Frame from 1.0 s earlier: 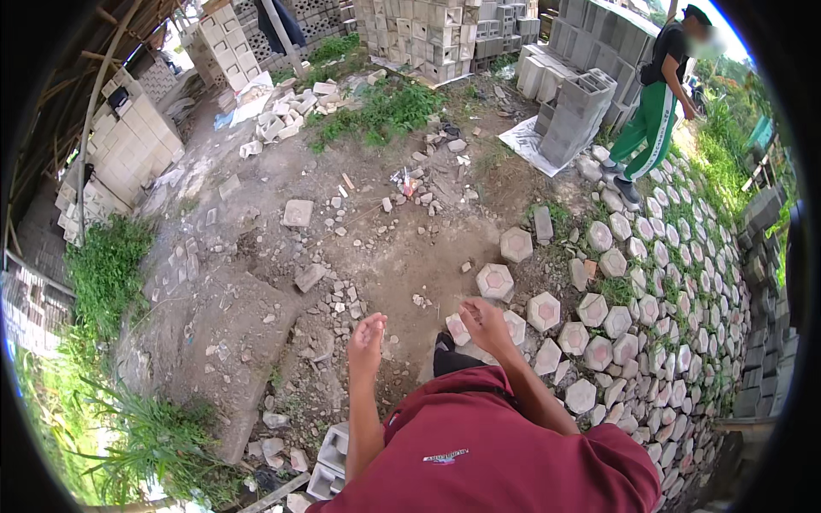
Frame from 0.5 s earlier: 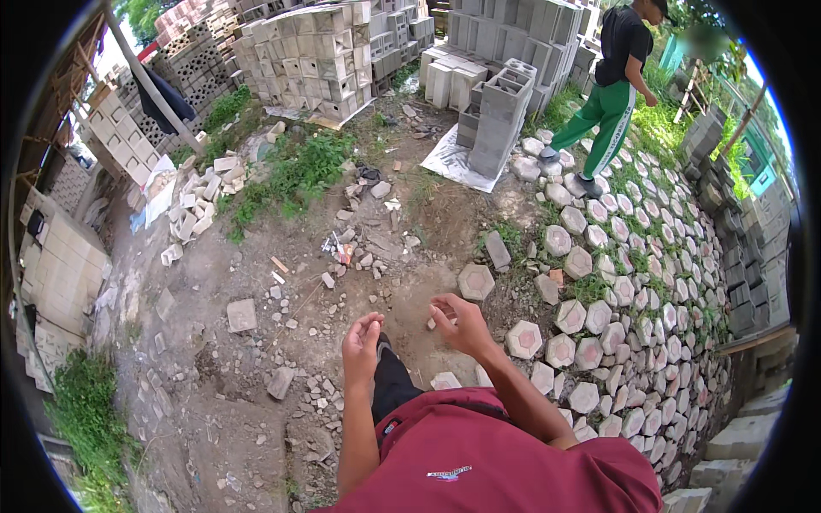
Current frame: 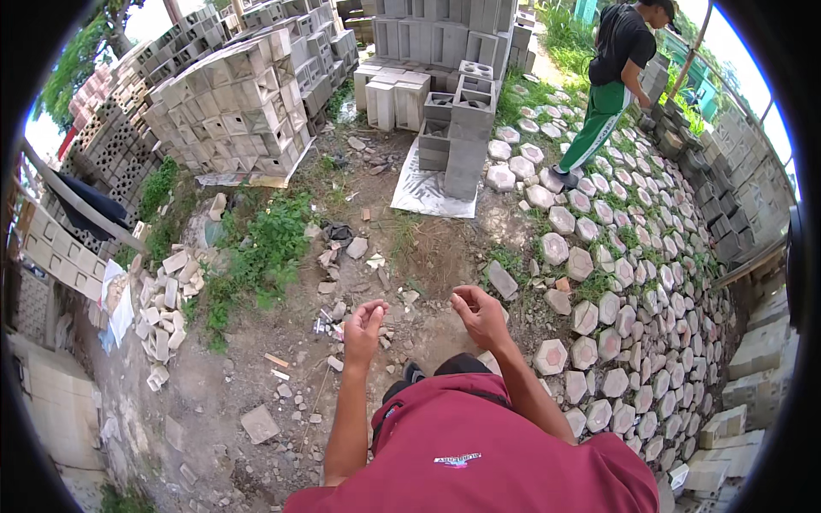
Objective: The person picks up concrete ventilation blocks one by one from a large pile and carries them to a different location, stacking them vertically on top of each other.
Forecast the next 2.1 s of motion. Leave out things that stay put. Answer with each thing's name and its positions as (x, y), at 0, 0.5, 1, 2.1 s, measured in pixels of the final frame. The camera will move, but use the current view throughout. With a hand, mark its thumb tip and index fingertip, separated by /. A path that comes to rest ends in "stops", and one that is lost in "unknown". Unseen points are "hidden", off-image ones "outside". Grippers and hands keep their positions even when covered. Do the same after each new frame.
left hand: (380, 309)/(383, 302) (338, 185)/(342, 183) (334, 105)/(339, 106) (390, 49)/(394, 53)
right hand: (458, 298)/(458, 292) (399, 185)/(401, 187) (373, 109)/(377, 111) (413, 72)/(417, 78)

